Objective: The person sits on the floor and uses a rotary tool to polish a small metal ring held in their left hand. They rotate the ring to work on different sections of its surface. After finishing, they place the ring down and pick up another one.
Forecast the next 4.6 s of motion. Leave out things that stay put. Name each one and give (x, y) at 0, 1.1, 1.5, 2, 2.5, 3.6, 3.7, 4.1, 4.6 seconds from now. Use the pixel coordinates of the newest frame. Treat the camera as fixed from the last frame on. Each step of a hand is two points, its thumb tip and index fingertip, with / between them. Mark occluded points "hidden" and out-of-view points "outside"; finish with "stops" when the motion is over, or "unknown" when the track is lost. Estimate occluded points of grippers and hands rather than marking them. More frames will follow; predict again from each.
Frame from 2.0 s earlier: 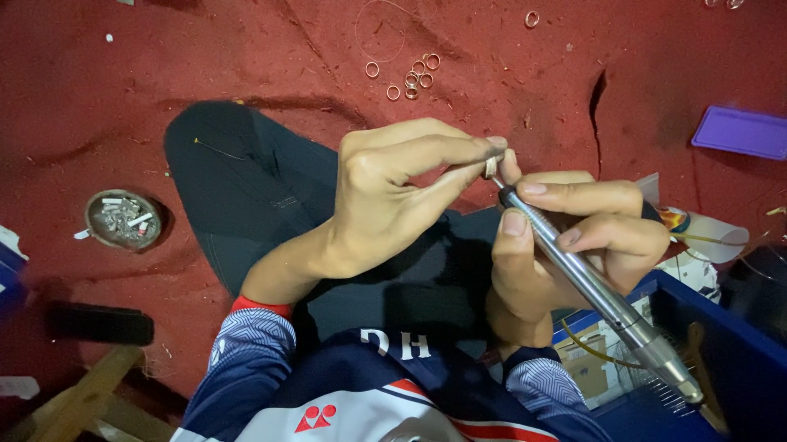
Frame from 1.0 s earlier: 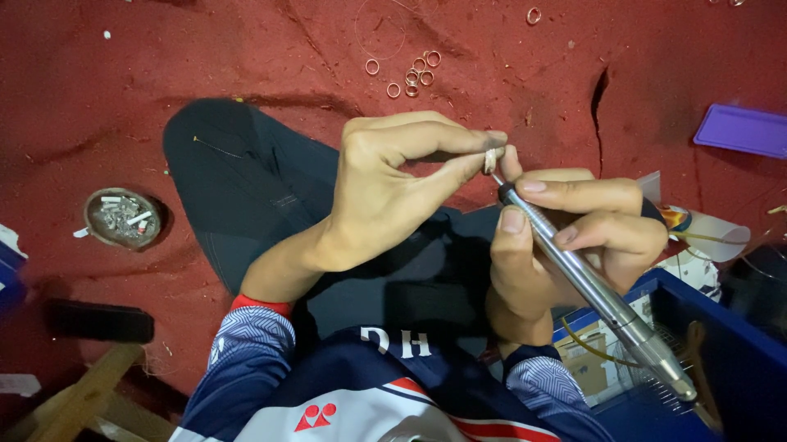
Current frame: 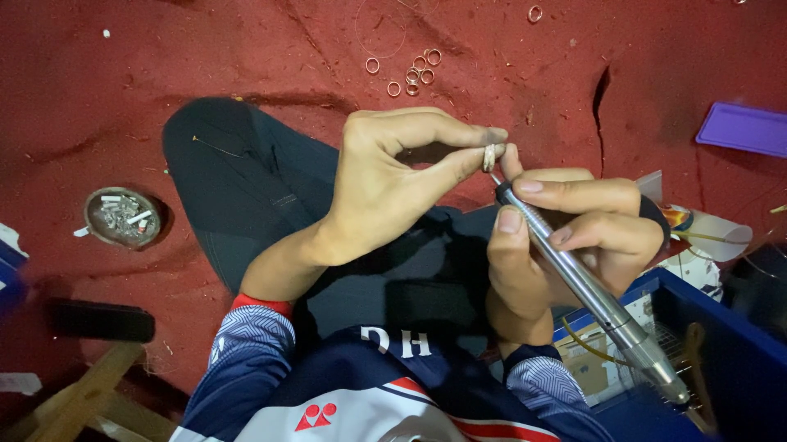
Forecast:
small metal ring: (488, 158) (495, 159) (495, 157) (494, 158) (492, 155) (490, 153) (489, 147) (484, 144) (521, 145)
silver rotary tool handpiece: (592, 291) (593, 287) (593, 287) (592, 290) (587, 288) (618, 283) (630, 281) (576, 220) (593, 203)
left hand: (490, 151)/(492, 145) (491, 151)/(494, 145) (493, 150)/(496, 142) (492, 147)/(496, 142) (495, 147)/(494, 143) (497, 150)/(502, 130) (498, 147)/(505, 113) (499, 143)/(506, 73) (515, 159)/(525, 131)
right hand: (516, 207)/(571, 234) (523, 203)/(578, 230) (520, 203)/(578, 230) (520, 207)/(576, 231) (513, 207)/(574, 230) (548, 209)/(608, 229) (579, 199)/(632, 231) (546, 184)/(557, 165) (538, 154)/(583, 160)

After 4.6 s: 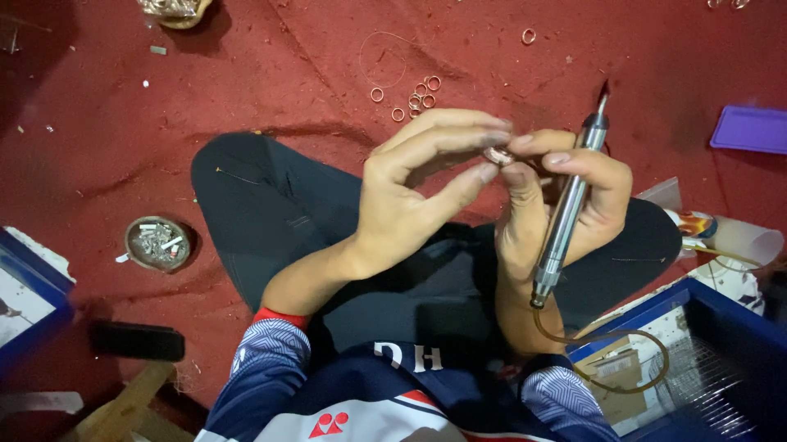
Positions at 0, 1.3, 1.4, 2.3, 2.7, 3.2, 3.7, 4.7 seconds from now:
silver rotary tool handpiece: (569, 205) (647, 249) (632, 264) (606, 294) (601, 296) (601, 291) stops
left hand: (494, 169)/(499, 143) (489, 179)/(495, 168) (489, 182)/(499, 170) (484, 179)/(493, 172) stops
right hand: (514, 163)/(557, 166) (563, 192)/(636, 223) (546, 202)/(626, 234) (518, 209)/(591, 253) (517, 207)/(587, 252) (516, 205)/(586, 250) (517, 207)/(589, 253) (516, 203)/(585, 247)

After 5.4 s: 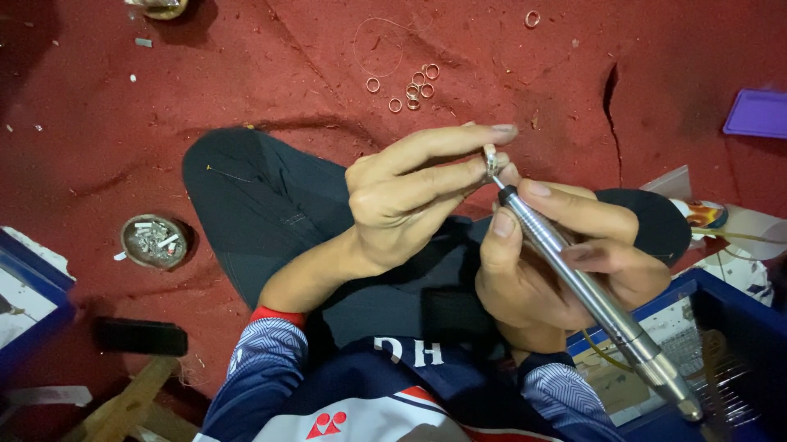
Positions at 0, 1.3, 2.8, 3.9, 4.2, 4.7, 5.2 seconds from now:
silver rotary tool handpiece: (599, 301) (602, 291) (602, 288) (599, 284) (599, 288) (598, 290) (614, 289)
left hand: (473, 177)/(488, 174) (473, 172)/(488, 169) (472, 172)/(490, 162) (473, 170)/(492, 163) (474, 170)/(491, 162) (476, 169)/(492, 161) (493, 182)/(498, 168)
right hand: (510, 207)/(579, 255) (512, 201)/(584, 248) (511, 198)/(582, 236) (513, 199)/(587, 238) (510, 197)/(584, 235) (513, 199)/(582, 236) (532, 208)/(606, 248)

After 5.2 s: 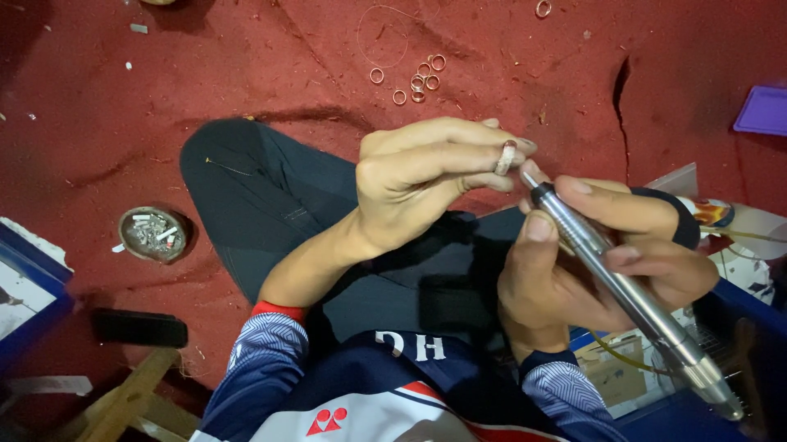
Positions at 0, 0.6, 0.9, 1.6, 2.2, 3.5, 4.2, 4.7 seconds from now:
small metal ring: (505, 157) (503, 151) (504, 151) (501, 146) (501, 141) stops
silver rotary tool handpiece: (633, 298) (615, 294) (617, 292) (601, 291) (606, 284) (605, 283) (602, 283) (606, 276)
left hand: (504, 181)/(511, 166) (491, 166)/(502, 155) (488, 164)/(504, 157) (486, 159)/(500, 148) (491, 159)/(503, 153) (492, 161)/(502, 153) (488, 158)/(501, 155) (491, 153)/(505, 141)
right hand: (549, 212)/(624, 254) (528, 201)/(599, 241) (533, 198)/(599, 239) (521, 187)/(566, 220) (522, 189)/(583, 229) (519, 189)/(588, 228) (517, 191)/(583, 228) (520, 184)/(588, 221)

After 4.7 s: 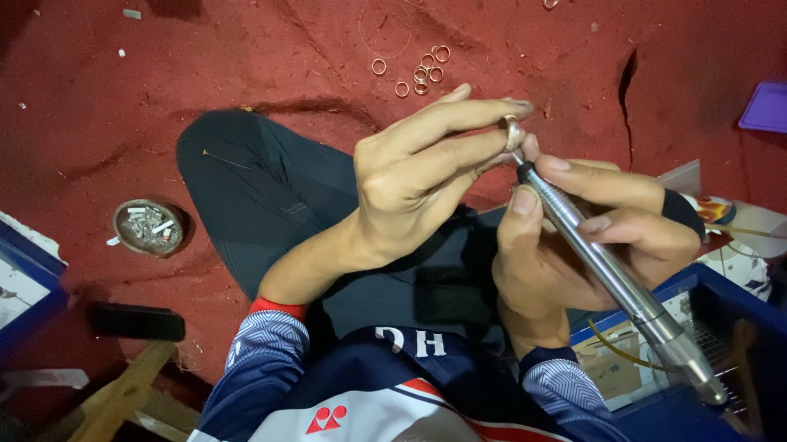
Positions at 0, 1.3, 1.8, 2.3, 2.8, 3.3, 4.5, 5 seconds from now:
left hand: (500, 151)/(516, 139) (506, 152)/(519, 143) (504, 151)/(518, 140) (492, 149)/(507, 137) (479, 152)/(508, 140) (479, 154)/(510, 139) (491, 157)/(520, 137) (492, 161)/(521, 139)
right hand: (532, 185)/(602, 224) (540, 181)/(602, 227) (538, 182)/(598, 228) (533, 173)/(586, 223) (535, 178)/(597, 217) (538, 171)/(593, 215) (540, 171)/(599, 224) (537, 174)/(602, 224)

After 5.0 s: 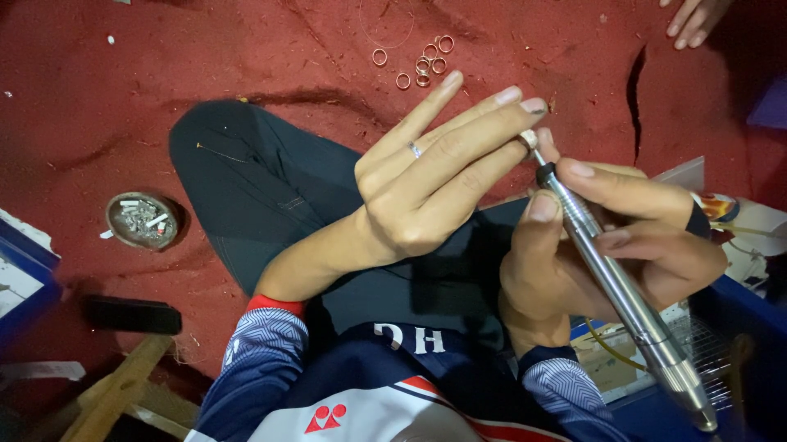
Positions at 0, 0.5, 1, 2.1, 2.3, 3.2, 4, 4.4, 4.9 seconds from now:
left hand: (503, 162)/(532, 137) (506, 160)/(535, 138) (502, 156)/(533, 138) (490, 149)/(533, 135) (489, 145)/(526, 139) (488, 140)/(526, 140) (499, 135)/(521, 139) (500, 138)/(527, 138) (495, 155)/(517, 150)
right hand: (552, 178)/(619, 232) (560, 171)/(618, 227) (558, 165)/(615, 225) (554, 177)/(618, 236) (546, 187)/(616, 232) (543, 184)/(613, 230) (541, 189)/(610, 232) (538, 192)/(613, 235) (542, 185)/(611, 228)

